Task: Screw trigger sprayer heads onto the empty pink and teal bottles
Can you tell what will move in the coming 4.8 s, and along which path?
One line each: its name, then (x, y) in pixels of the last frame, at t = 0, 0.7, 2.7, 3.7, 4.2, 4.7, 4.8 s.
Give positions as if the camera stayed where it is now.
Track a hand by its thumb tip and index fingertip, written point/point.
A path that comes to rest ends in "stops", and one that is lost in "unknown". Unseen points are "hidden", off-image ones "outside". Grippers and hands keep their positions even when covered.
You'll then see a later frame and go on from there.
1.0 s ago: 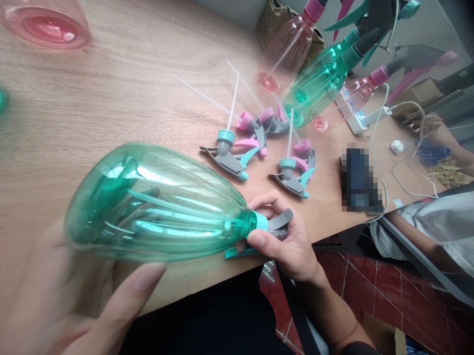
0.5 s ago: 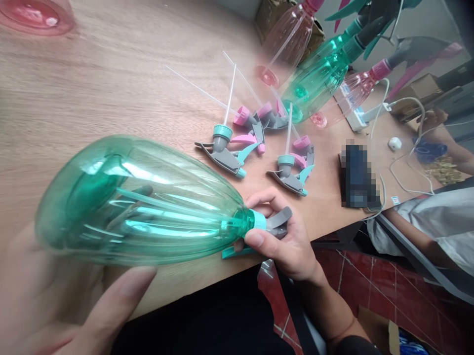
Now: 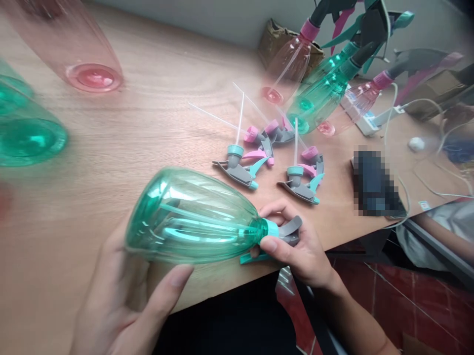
teal spray bottle with trigger head: (199, 217) (208, 227) (206, 239) (191, 239) (193, 239) (184, 239) (168, 232)
left hand: (190, 255)/(159, 206) (189, 268)/(148, 219) (205, 276)/(154, 205) (192, 268)/(131, 207) (194, 266)/(135, 209) (182, 262)/(102, 209) (171, 258)/(100, 208)
right hand: (255, 246)/(260, 223) (255, 247)/(259, 229) (306, 239)/(259, 224) (303, 203)/(260, 216) (301, 205)/(262, 220) (285, 205)/(257, 215) (271, 215)/(258, 215)

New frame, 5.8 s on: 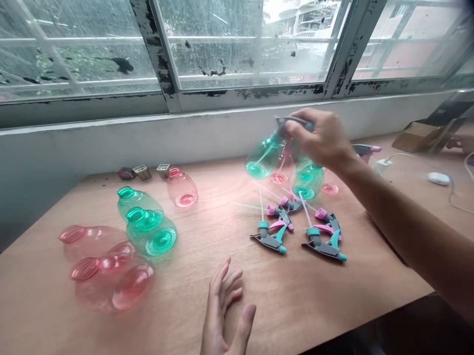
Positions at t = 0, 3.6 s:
teal spray bottle with trigger head: (268, 155) (261, 168)
translucent pink bottle: (115, 284) (194, 301)
teal and grey trigger sprayer head: (323, 247) (332, 279)
left hand: (245, 295)/(227, 264) (206, 325)/(155, 308)
right hand: (290, 123)/(283, 130) (322, 286)/(317, 252)

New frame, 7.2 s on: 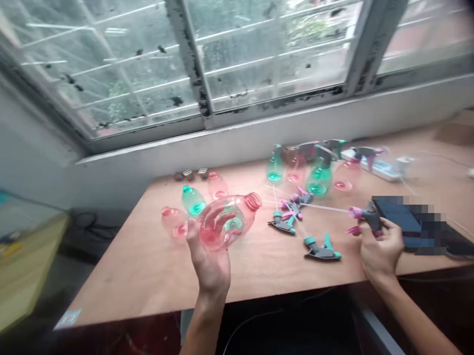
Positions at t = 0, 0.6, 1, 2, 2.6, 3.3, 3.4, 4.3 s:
translucent pink bottle: (226, 221) (248, 243) (246, 241) (258, 246) (259, 240) (252, 240) stops
pink and grey trigger sprayer head: (369, 219) (331, 220) (330, 218) (301, 241) (303, 238) (297, 251) stops
left hand: (186, 217)/(209, 205) (229, 237)/(233, 229) (226, 234)/(233, 230) (238, 237)/(241, 228) (273, 252)/(276, 237) (276, 256)/(283, 245) stops
right hand: (355, 218)/(374, 218) (324, 222)/(328, 220) (325, 222)/(330, 221) (298, 244)/(294, 226) (295, 242)/(293, 218) (293, 267)/(290, 239) (296, 273)/(292, 239) (437, 244)/(450, 242)

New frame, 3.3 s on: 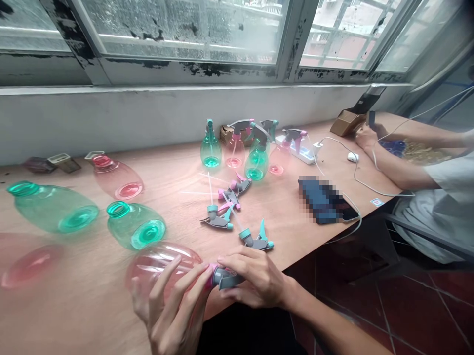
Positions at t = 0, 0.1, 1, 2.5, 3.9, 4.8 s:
translucent pink bottle: (164, 271) (164, 272) (164, 272) (161, 276) (179, 272) (188, 276)
pink and grey trigger sprayer head: (224, 279) (225, 280) (227, 278) (224, 271) (235, 267) (243, 262)
left hand: (205, 281)/(211, 266) (205, 282)/(211, 268) (206, 280)/(213, 269) (203, 283)/(207, 268) (143, 312)/(142, 273) (175, 317)/(149, 267)
right hand: (223, 300)/(216, 260) (226, 309)/(219, 258) (339, 219)/(344, 215) (203, 294)/(208, 271) (216, 282)/(221, 257) (225, 274)/(228, 251)

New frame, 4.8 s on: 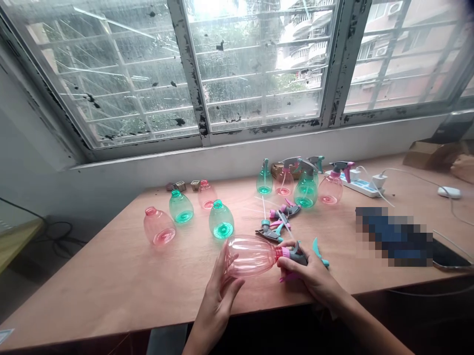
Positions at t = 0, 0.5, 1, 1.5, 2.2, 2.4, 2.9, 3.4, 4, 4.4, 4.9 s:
translucent pink bottle: (250, 255) (247, 261) (248, 262) (247, 263) (249, 262) stops
left hand: (241, 277)/(225, 243) (250, 278)/(223, 242) (252, 279)/(226, 244) (251, 278)/(228, 248) (252, 282)/(225, 245) (252, 282)/(229, 247) (253, 285)/(224, 244) (252, 287)/(224, 244) (249, 285)/(222, 244) (252, 285)/(224, 245) (254, 285)/(221, 243)

